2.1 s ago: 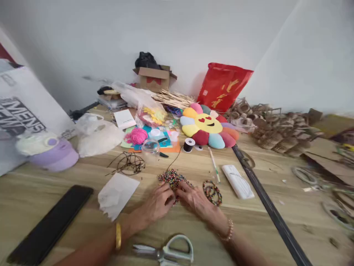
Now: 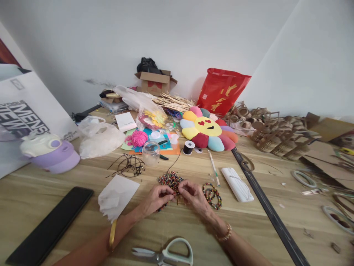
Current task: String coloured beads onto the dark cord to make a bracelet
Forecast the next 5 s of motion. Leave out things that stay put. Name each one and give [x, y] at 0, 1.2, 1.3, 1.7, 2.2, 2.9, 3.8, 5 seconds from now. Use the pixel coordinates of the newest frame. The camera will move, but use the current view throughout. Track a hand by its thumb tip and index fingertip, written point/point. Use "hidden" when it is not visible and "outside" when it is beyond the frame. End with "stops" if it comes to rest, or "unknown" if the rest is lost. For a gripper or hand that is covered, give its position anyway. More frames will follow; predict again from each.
strand of coloured beads: [162, 207] [172, 197] [172, 197] [158, 211] [157, 210] [159, 207] [169, 205] [170, 205]
left hand: [176, 197]/[174, 198] [175, 198]/[174, 202] [174, 198]/[174, 201] [174, 198]/[171, 202] [173, 195]/[168, 199] [173, 192]/[170, 197] [167, 184]/[169, 185] [176, 174]/[173, 178]
right hand: [178, 189]/[179, 192] [177, 197]/[174, 200] [177, 198]/[174, 200] [179, 196]/[176, 199] [184, 195]/[179, 198] [180, 188]/[179, 186] [180, 200]/[181, 201] [179, 213]/[179, 211]

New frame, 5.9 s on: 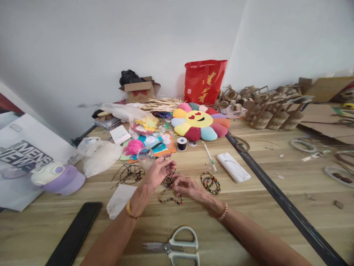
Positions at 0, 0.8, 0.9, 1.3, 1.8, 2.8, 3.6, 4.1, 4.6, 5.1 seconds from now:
strand of coloured beads: [170, 199] [175, 213] [175, 213] [177, 214] [172, 202] [169, 206] [168, 205] [168, 206] [169, 204] [168, 200]
black cord end from spool: [172, 154] [170, 157] [170, 158] [169, 161] stops
left hand: [172, 161]/[171, 156] [162, 159]/[162, 156] [161, 160]/[160, 157] [166, 177]/[166, 173] [171, 191]/[173, 187] [171, 195]/[169, 198] [171, 197]/[169, 198] [171, 197]/[170, 199] [170, 197]/[170, 201] [170, 198]/[171, 196]
right hand: [174, 189]/[176, 191] [171, 202]/[174, 202] [171, 203]/[174, 203] [169, 203]/[172, 203] [171, 191]/[173, 194] [171, 191]/[172, 195] [171, 196]/[170, 198] [173, 195]/[170, 200] [170, 192]/[172, 196] [171, 189]/[174, 193]

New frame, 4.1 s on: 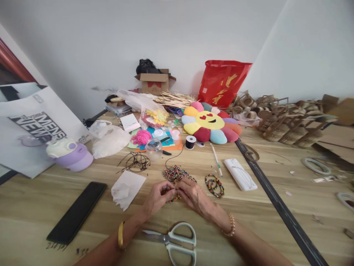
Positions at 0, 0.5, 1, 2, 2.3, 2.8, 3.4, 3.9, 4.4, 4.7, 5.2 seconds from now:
left hand: [176, 191]/[174, 193] [176, 192]/[175, 195] [176, 192]/[177, 191] [170, 182]/[168, 188] [173, 186]/[171, 192] [177, 192]/[172, 199] [178, 193]/[175, 200] [178, 191]/[176, 195] [174, 190]/[174, 195] [173, 188]/[172, 193] [171, 185]/[169, 190]
right hand: [178, 190]/[174, 195] [178, 186]/[179, 191] [179, 184]/[181, 188] [185, 179]/[182, 179] [180, 188]/[175, 189] [177, 194]/[170, 196] [179, 192]/[174, 198] [178, 188]/[180, 193] [179, 184]/[182, 188] [178, 184]/[181, 188] [181, 183]/[179, 185]

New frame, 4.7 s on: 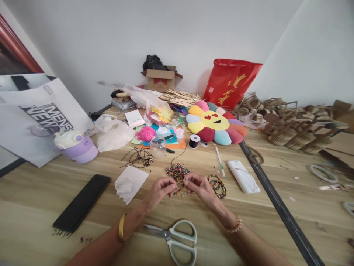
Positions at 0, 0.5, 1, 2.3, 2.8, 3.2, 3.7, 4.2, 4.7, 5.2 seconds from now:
strand of coloured beads: [178, 191] [176, 191] [176, 195] [175, 199] [184, 193] [191, 183] [195, 183] [185, 189] [182, 194] [180, 191]
left hand: [177, 185]/[175, 190] [175, 182]/[173, 188] [179, 188]/[176, 193] [180, 185]/[179, 190] [181, 196]/[180, 201] [186, 225]/[196, 200] [182, 201]/[188, 184] [181, 181]/[182, 178] [183, 185]/[178, 186] [182, 183]/[177, 185]
right hand: [183, 181]/[184, 186] [185, 181]/[183, 183] [179, 188]/[175, 187] [182, 184]/[184, 189] [192, 184]/[192, 187] [198, 176]/[197, 178] [196, 174]/[196, 176] [183, 182]/[185, 186] [181, 182]/[181, 185] [181, 180]/[180, 184]

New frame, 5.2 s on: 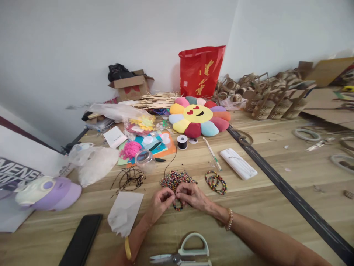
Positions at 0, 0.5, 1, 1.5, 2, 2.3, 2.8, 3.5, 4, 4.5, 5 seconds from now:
strand of coloured beads: [178, 205] [175, 211] [172, 220] [173, 218] [169, 220] [169, 220] [169, 219] [173, 208] [172, 216] stops
left hand: [178, 196]/[174, 198] [179, 204]/[175, 204] [183, 207]/[178, 205] [183, 205]/[179, 206] [182, 207]/[179, 208] [181, 203]/[180, 207] [180, 203]/[181, 207] [178, 205]/[178, 207] [177, 199]/[176, 206] [176, 199]/[175, 204] [177, 199]/[174, 203]
right hand: [175, 194]/[177, 196] [178, 199]/[180, 200] [177, 202]/[179, 203] [176, 201]/[179, 201] [176, 203]/[180, 204] [176, 201]/[180, 202] [176, 202]/[179, 202] [174, 202]/[184, 205] [175, 199]/[181, 203] [174, 206]/[179, 203] [175, 199]/[179, 203]

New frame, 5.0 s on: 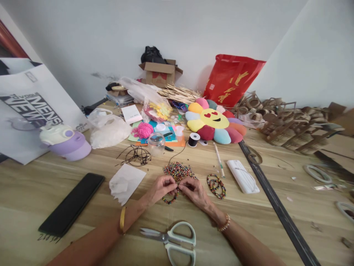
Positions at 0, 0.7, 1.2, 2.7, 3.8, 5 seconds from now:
strand of coloured beads: [170, 199] [169, 198] [169, 199] [171, 200] [178, 197] [173, 201]

